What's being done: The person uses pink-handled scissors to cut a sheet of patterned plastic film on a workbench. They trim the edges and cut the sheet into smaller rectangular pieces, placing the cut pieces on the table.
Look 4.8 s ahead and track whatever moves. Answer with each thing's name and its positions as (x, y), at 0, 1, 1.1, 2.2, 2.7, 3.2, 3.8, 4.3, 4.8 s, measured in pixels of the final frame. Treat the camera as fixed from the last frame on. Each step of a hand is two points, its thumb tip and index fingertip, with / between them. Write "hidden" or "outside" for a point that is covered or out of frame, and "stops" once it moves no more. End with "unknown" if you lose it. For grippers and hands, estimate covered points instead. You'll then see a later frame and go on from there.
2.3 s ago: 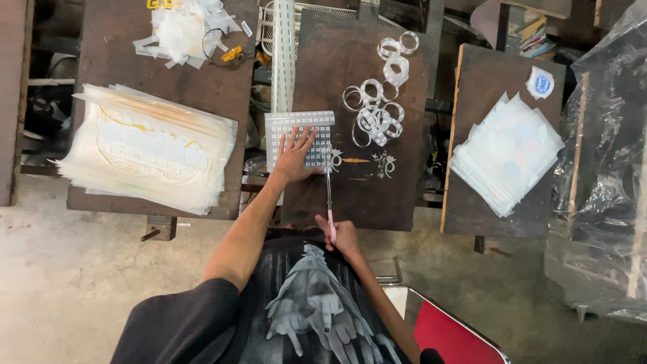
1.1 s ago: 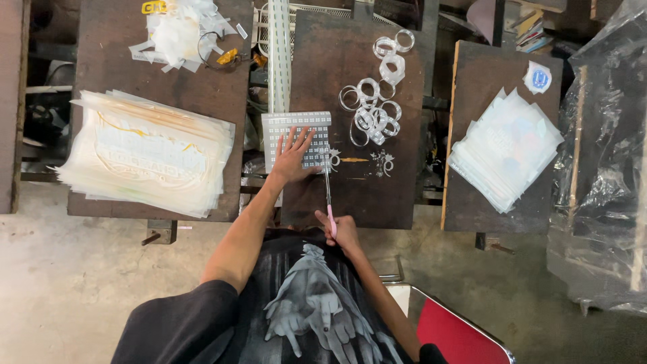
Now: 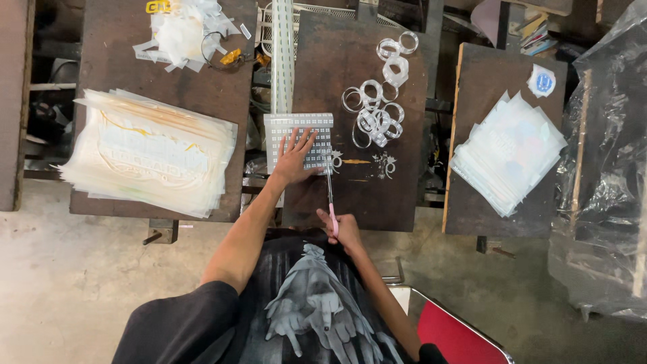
pink-handled scissors: (331, 204) (331, 201) (331, 201) (330, 193) (330, 188) (328, 185) (329, 182) (327, 180) (327, 177)
right hand: (316, 211)/(327, 230) (314, 209)/(325, 226) (314, 210)/(326, 226) (312, 199)/(324, 218) (314, 196)/(326, 213) (313, 192)/(324, 211) (313, 188)/(324, 206) stops

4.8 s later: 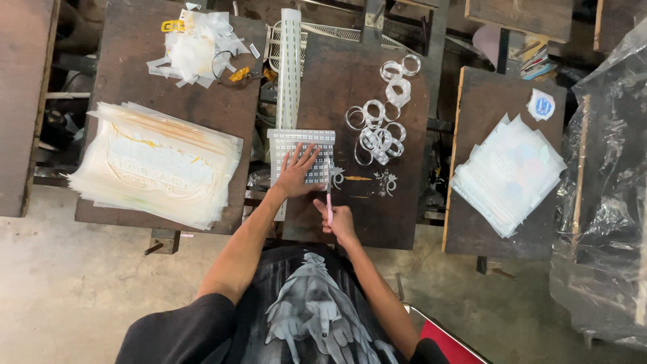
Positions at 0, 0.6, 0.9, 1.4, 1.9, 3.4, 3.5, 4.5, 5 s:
pink-handled scissors: (329, 193) (328, 190) (329, 186) (328, 183) (328, 182) (328, 177) (327, 176) (330, 170) (329, 165)
left hand: (326, 188)/(321, 148) (325, 187)/(321, 148) (325, 187)/(320, 148) (323, 187)/(320, 147) (322, 186)/(321, 148) (315, 164)/(317, 132) stops
right hand: (312, 201)/(323, 217) (312, 194)/(323, 213) (312, 189)/(323, 208) (314, 189)/(324, 206) (313, 188)/(323, 205) (310, 183)/(322, 202) (312, 181)/(322, 200) (315, 178)/(325, 194) (314, 171)/(324, 189)

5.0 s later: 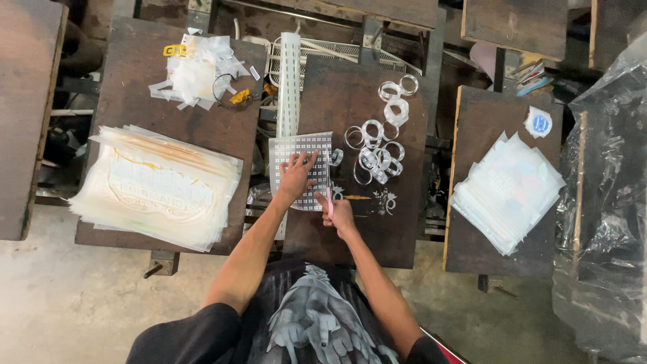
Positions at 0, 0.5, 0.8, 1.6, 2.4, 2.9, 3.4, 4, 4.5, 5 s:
pink-handled scissors: (329, 187) (328, 186) (329, 182) (328, 179) (328, 173) (327, 171) (329, 167) (331, 165) (360, 180) (340, 244)
curled film strip: (337, 157) (337, 157) (337, 157) (337, 157) (337, 157) (337, 157) (337, 157) (339, 136) (371, 162) (367, 162)
left hand: (314, 184)/(317, 153) (314, 185)/(317, 153) (314, 184)/(316, 147) (313, 186)/(316, 145) (311, 185)/(317, 145) (312, 184)/(316, 145) (311, 186)/(316, 146) (313, 186)/(316, 146) (320, 197)/(319, 165) (317, 197)/(317, 167)
right hand: (313, 193)/(323, 210) (313, 192)/(323, 209) (315, 190)/(326, 207) (315, 186)/(325, 204) (313, 180)/(323, 196) (312, 179)/(322, 195) (312, 175)/(322, 190) (320, 177)/(327, 189) (340, 186)/(349, 203) (323, 255)/(335, 276)

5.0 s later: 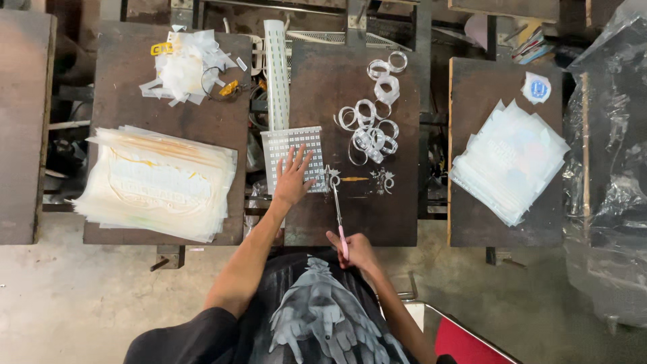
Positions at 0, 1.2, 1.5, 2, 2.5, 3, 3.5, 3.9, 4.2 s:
pink-handled scissors: (340, 224) (327, 228) (327, 229) (328, 229) (328, 229) (327, 226) stops
left hand: (315, 181)/(312, 151) (319, 190)/(312, 153) stops
right hand: (324, 236)/(338, 257) (313, 239)/(326, 258) (312, 240)/(326, 259) (314, 239)/(326, 258) (313, 241)/(325, 258) (313, 238)/(324, 253) (310, 237)/(322, 253) (311, 232)/(324, 249) (310, 232)/(323, 249)

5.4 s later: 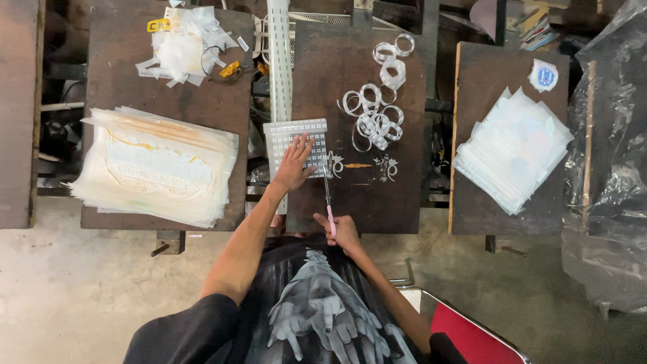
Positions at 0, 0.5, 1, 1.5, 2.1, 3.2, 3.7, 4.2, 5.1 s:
pink-handled scissors: (329, 205) (328, 202) (328, 201) (328, 198) (330, 197) (343, 204) (341, 203) stops
patterned plastic film sheet: (296, 150) (296, 152) (295, 150) (295, 149) (296, 153) (318, 164) (317, 161) (318, 152) (315, 155)
left hand: (317, 167)/(314, 138) (318, 169)/(314, 138) (318, 169)/(314, 138) (318, 169)/(314, 137) (310, 180)/(320, 167) (330, 181)/(335, 178) (326, 170)/(334, 153) (327, 178)/(331, 145) (326, 179)/(330, 145)
right hand: (314, 217)/(326, 231) (314, 213)/(325, 227) (311, 212)/(324, 227) (313, 210)/(325, 225) (314, 209)/(327, 224) (326, 212)/(335, 228) (323, 211)/(332, 225) (322, 211)/(333, 228) (322, 205)/(333, 224)

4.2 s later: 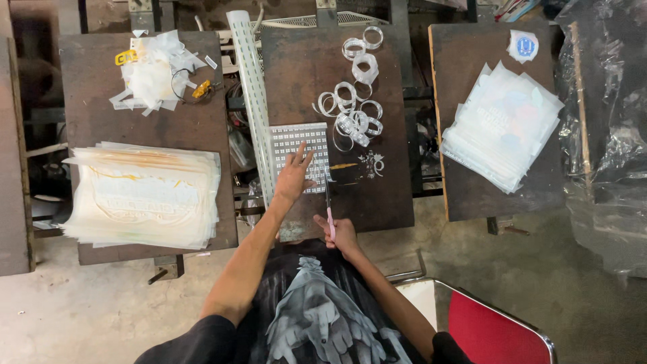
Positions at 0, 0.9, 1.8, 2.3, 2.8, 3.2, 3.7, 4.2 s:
pink-handled scissors: (329, 207) (328, 203) (328, 197) (327, 195) (327, 194) (327, 190) (326, 188) (325, 185)
right hand: (312, 218)/(325, 234) (311, 213)/(324, 229) (312, 208)/(325, 224) (311, 207)/(323, 224) (312, 204)/(324, 221) (312, 202)/(324, 216) (310, 197)/(323, 213) (310, 195)/(323, 210)

